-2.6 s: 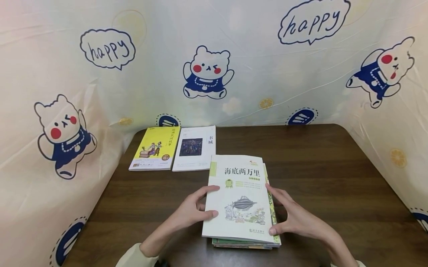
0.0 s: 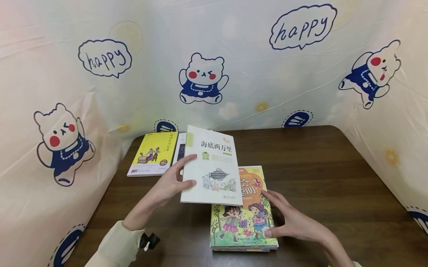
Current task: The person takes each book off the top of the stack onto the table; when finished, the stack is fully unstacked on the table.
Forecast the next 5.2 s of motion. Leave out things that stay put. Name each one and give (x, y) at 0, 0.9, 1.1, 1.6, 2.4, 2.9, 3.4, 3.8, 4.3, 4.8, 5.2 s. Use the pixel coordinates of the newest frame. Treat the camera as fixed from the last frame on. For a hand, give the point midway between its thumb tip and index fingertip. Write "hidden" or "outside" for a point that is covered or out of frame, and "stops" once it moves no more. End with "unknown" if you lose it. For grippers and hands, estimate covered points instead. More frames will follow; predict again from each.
white book with submarine drawing: (211, 164) (211, 151) (211, 150) (216, 142) (226, 135) (231, 136) (235, 140) (234, 141) (233, 145) stops
left hand: (190, 169) (191, 155) (191, 152) (195, 143) (207, 135) (214, 136) (218, 139) (217, 142) (215, 148) (216, 150) (213, 146)

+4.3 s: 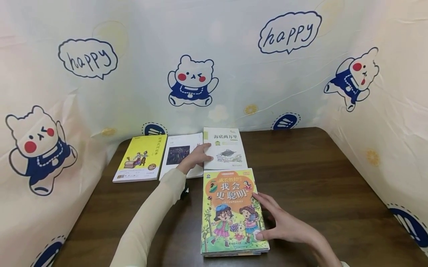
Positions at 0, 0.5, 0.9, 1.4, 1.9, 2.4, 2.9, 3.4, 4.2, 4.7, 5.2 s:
left hand: (206, 151) (206, 153) (204, 149) (206, 145) (201, 168) (194, 201) (198, 210) (198, 208) (199, 215) stops
right hand: (249, 213) (247, 213) (248, 213) (247, 213) (248, 213) (245, 210) (242, 207) (244, 207) (251, 210) stops

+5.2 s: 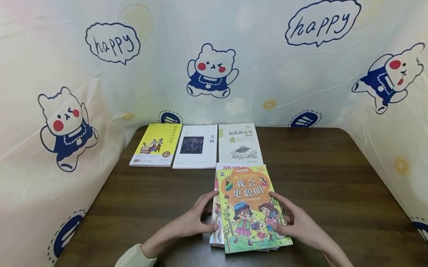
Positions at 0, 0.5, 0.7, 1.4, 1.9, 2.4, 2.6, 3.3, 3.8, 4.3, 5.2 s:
yellow-orange children's book with two cartoon kids: (251, 207) (255, 209) (255, 209) (262, 209) (277, 195) (289, 174) (292, 165) (291, 144) (286, 144) (283, 143) (281, 145)
right hand: (264, 209) (269, 211) (270, 211) (277, 209) (292, 198) (306, 177) (310, 168) (305, 144) (297, 144) (294, 144) (293, 150)

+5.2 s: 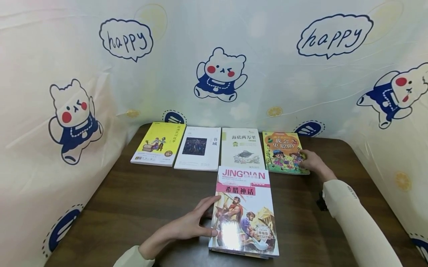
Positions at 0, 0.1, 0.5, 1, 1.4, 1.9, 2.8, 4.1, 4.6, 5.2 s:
pink and white JINGDIAN Greek myths book: (244, 209) (244, 209) (244, 209) (244, 209) (244, 209) (244, 209) (244, 209) (249, 207) (253, 208) (255, 209)
right hand: (295, 158) (295, 158) (295, 159) (296, 160) (300, 165) (300, 167) (261, 198) (256, 209) (260, 208) (263, 208)

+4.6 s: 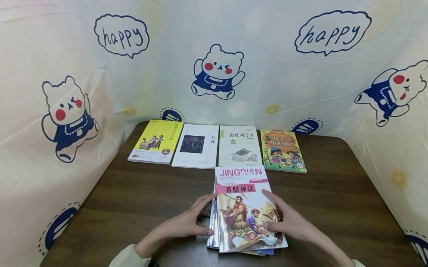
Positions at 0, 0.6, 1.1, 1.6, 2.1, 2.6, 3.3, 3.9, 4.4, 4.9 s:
pink and white JINGDIAN Greek myths book: (247, 208) (249, 209) (251, 209) (251, 209) (254, 209) (260, 209) (277, 204) (292, 193) (307, 185) (317, 178)
right hand: (257, 206) (260, 206) (262, 206) (262, 205) (265, 204) (269, 204) (288, 201) (305, 192) (321, 183) (330, 175)

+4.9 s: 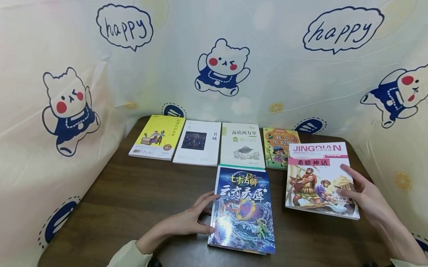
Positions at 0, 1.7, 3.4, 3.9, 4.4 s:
pink and white JINGDIAN Greek myths book: (320, 179) (337, 153) (325, 154) stops
right hand: (334, 176) (346, 148) (340, 157) (328, 154) (315, 155)

